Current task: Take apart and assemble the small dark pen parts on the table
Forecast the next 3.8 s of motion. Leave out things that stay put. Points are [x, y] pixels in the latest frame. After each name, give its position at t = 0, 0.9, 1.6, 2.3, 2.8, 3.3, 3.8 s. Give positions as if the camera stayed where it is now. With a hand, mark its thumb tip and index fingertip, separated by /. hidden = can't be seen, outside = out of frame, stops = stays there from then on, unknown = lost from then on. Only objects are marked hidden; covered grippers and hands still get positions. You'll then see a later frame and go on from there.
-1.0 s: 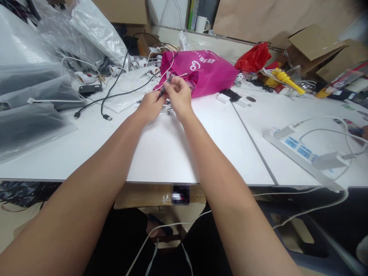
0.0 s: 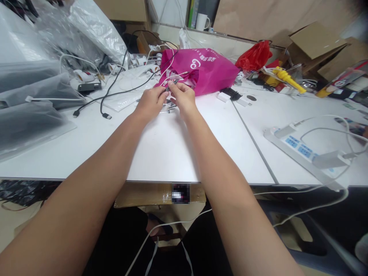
left hand: [167, 93]/[165, 102] [172, 92]/[168, 100] [176, 96]/[170, 97] [172, 88]/[166, 100] [175, 91]/[168, 101] [173, 91]/[168, 100] [176, 93]/[169, 102]
right hand: [166, 77]/[172, 88] [170, 73]/[174, 93] [167, 74]/[175, 92] [165, 73]/[168, 90] [164, 75]/[169, 92] [164, 75]/[168, 92] [157, 82]/[169, 97]

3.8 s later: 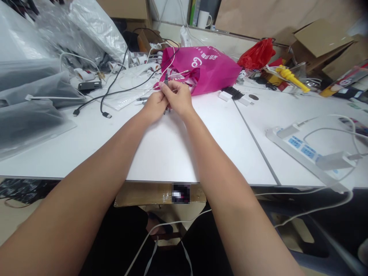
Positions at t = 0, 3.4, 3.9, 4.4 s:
dark gray pen: [167, 84] [203, 89] [203, 90] [205, 87]
right hand: [157, 81]/[169, 96] [198, 89]/[196, 93] [200, 87]/[196, 93] [201, 85]/[196, 91]

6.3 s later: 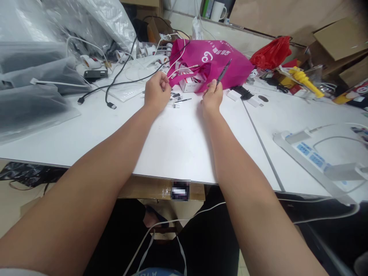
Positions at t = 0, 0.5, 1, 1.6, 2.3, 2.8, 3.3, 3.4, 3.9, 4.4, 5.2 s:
dark gray pen: hidden [225, 75] [224, 74] [208, 99] [224, 104] [225, 107] [225, 110] stops
left hand: [171, 86]/[168, 86] [169, 88]/[168, 87] [170, 87]/[167, 86] [167, 75]/[157, 78] [165, 81]/[160, 82] [168, 83]/[163, 82] [171, 88]/[166, 86] [171, 89]/[166, 87] [167, 92]/[166, 85] [168, 94]/[169, 86] [169, 93]/[170, 87]

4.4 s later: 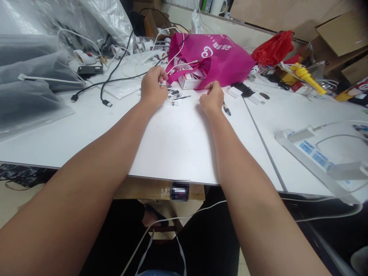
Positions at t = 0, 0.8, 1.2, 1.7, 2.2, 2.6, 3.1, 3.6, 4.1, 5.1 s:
left hand: [166, 91]/[167, 83] [168, 90]/[168, 83] [173, 88]/[171, 83] [170, 92]/[169, 84] [171, 91]/[170, 85] [170, 93]/[170, 84] [171, 92]/[169, 85] [171, 89]/[170, 84] [170, 88]/[171, 84] [170, 85]/[171, 84]

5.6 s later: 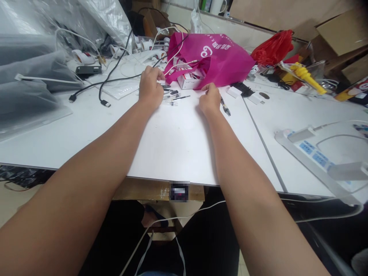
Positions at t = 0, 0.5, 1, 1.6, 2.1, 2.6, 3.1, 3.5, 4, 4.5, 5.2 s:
white pen barrel: hidden hidden hidden hidden hidden hidden hidden [152, 90] [154, 89] [162, 71] [167, 79]
thin pale pen refill: hidden hidden hidden hidden hidden [186, 93] [188, 89] [186, 90] [185, 91] stops
left hand: [165, 86]/[166, 83] [165, 75]/[158, 76] [166, 73]/[156, 76] [165, 91]/[165, 90] [138, 60]/[134, 77] [160, 88]/[153, 90] [158, 91]/[155, 92] [157, 91]/[157, 92] [156, 90]/[156, 94] [169, 74]/[169, 69] [168, 70]/[167, 72]
right hand: [204, 96]/[201, 91] [193, 96]/[189, 92] [179, 101]/[174, 100] [183, 102]/[179, 105] [187, 94]/[182, 94] [186, 94]/[185, 94] [187, 90]/[186, 88] [185, 87]/[185, 87] [182, 87]/[185, 89] [180, 91]/[181, 91] [177, 89]/[180, 88]

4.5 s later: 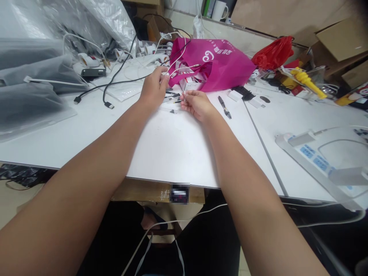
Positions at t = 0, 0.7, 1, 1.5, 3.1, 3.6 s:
white pen barrel: [165, 74] [169, 82] [170, 83] [171, 83] [187, 84] [185, 85]
left hand: [171, 77]/[171, 72] [170, 74]/[169, 75] [169, 75]/[169, 75] [169, 73]/[169, 76] [189, 90]/[187, 93] [196, 81]/[192, 86]

